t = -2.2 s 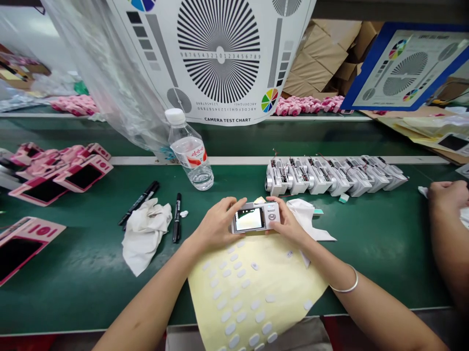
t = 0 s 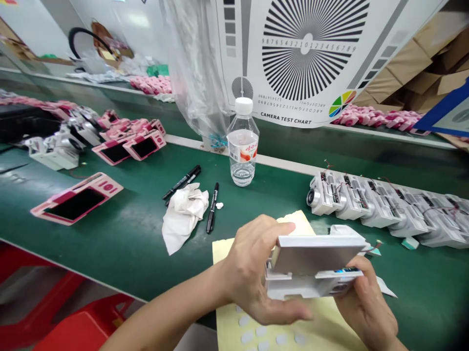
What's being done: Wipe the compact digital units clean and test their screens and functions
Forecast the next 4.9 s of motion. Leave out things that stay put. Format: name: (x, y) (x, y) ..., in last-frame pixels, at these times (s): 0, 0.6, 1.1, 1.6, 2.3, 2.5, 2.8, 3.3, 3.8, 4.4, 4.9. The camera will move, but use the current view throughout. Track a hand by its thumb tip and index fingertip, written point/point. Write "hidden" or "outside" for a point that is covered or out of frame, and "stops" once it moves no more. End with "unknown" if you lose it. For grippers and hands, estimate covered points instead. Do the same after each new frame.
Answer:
white compact digital camera: (314, 269) (285, 285) (295, 285) (279, 272) (288, 267) (294, 265) (314, 267) (320, 276) (308, 269) (304, 277) (311, 247)
left hand: (322, 319)/(299, 225) (296, 241)/(270, 241) (260, 243)/(285, 246) (254, 217)/(255, 254) (255, 203)/(263, 231) (235, 189)/(260, 216) (290, 299)/(289, 238) (287, 304)/(289, 245) (274, 262)/(280, 250) (277, 240)/(267, 260) (289, 281)/(298, 232)
right hand: (356, 274)/(340, 266) (329, 287)/(309, 273) (346, 284)/(326, 274) unknown

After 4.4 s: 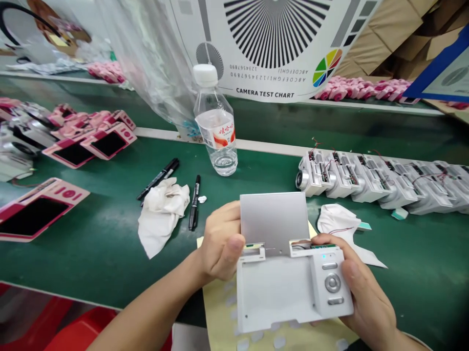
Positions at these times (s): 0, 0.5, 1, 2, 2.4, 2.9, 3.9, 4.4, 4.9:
white compact digital camera: (287, 271) (297, 234) (282, 214) (277, 203) (275, 210) (277, 206) (269, 197) (282, 207) (258, 182)
white wiping cloth: (340, 226) (340, 226) (340, 226) (306, 216) (309, 208) (340, 220) (301, 228) (310, 234) (310, 322)
left hand: (248, 236)/(244, 258) (274, 274)/(283, 219) (261, 235)/(268, 208) (261, 237)/(272, 211) (259, 233)/(266, 208) (258, 229)/(262, 205) (257, 230)/(263, 210) (264, 232)/(270, 214) (256, 218)/(237, 190)
right hand: (343, 259)/(312, 241) (346, 235)/(325, 221) (312, 218)/(303, 197) (260, 240)/(259, 234) (304, 236)/(290, 235) (280, 274)/(273, 256) (282, 236)/(267, 225) (283, 236)/(270, 230) (309, 270)/(301, 285)

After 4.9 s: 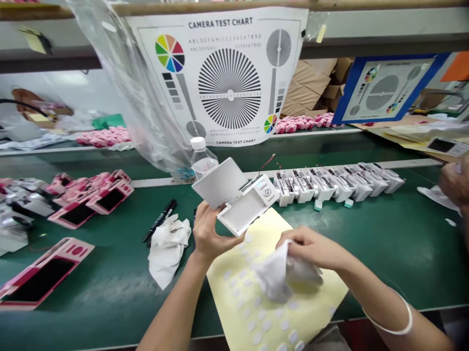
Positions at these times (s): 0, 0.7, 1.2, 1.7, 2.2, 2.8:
white compact digital camera: (238, 200) (254, 205) (233, 199) (245, 206) (250, 214) (379, 220)
white wiping cloth: (282, 271) (247, 229) (292, 201) (259, 232) (300, 241) (300, 241)
left hand: (242, 225)/(226, 207) (253, 242)/(242, 224) (238, 225)/(224, 205) (248, 232)/(238, 216) (246, 239)/(235, 212) (247, 227)/(246, 203)
right hand: (282, 248)/(280, 261) (256, 239)/(249, 244) (298, 196)/(287, 193) (264, 226)/(251, 229) (287, 207)/(277, 190) (318, 191)/(283, 188)

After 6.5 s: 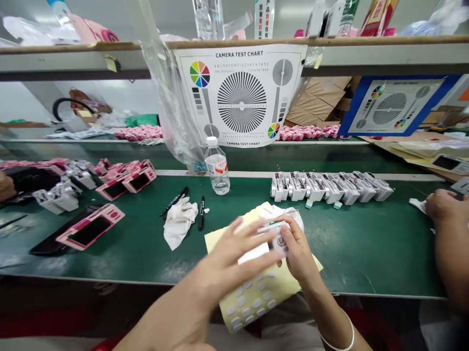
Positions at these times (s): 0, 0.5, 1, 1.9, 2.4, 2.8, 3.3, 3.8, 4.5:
white compact digital camera: (268, 242) (263, 253) (248, 280) (326, 165) (328, 165) (295, 166) hidden hidden hidden
clear water bottle with red and white label: (217, 167) (217, 167) (217, 167) (210, 167) (185, 162) (152, 152) stops
left hand: (255, 347)/(278, 252) (229, 222)/(248, 215) (283, 233)/(279, 242) (213, 156)/(199, 144) (193, 162)/(185, 157) (188, 150)/(145, 140) unknown
right hand: (281, 224)/(274, 223) (295, 233)/(285, 225) (274, 262)/(262, 250) (396, 140)/(387, 127) (374, 146)/(371, 138) (356, 144)/(343, 130) unknown

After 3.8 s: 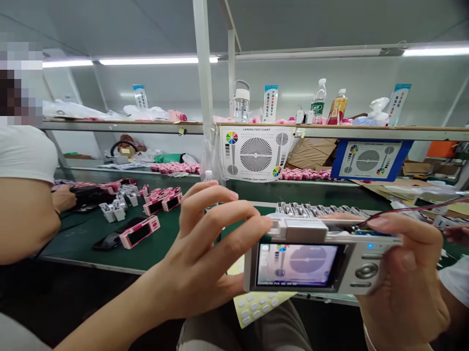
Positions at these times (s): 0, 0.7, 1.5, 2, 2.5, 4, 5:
white compact digital camera: (317, 259) (313, 259) (313, 259) (314, 257) (317, 260) (306, 237) (269, 223)
left hand: (266, 255)/(267, 230) (261, 253)/(267, 232) (263, 250)/(264, 224) (265, 249)/(264, 224) (265, 247)/(266, 227) (263, 232)/(271, 211) (257, 230)/(260, 215)
right hand: (399, 245)/(379, 226) (400, 247)/(382, 227) (402, 248)/(390, 226) (402, 251)/(390, 226) (408, 253)/(392, 230) (371, 222)/(354, 208) (278, 222)/(277, 216)

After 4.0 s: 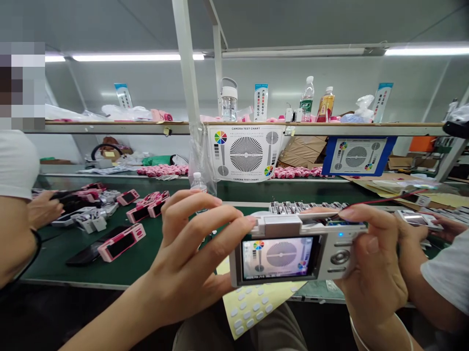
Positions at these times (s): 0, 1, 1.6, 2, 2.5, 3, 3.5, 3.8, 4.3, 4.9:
white compact digital camera: (294, 253) (262, 226) stops
left hand: (245, 248)/(254, 224) (250, 233)/(252, 218) stops
right hand: (366, 231)/(347, 216) (271, 224)/(269, 218) (271, 226)/(270, 219) (271, 230)/(270, 222) (271, 230)/(270, 222) (270, 233)/(269, 220) (269, 227)/(270, 221) stops

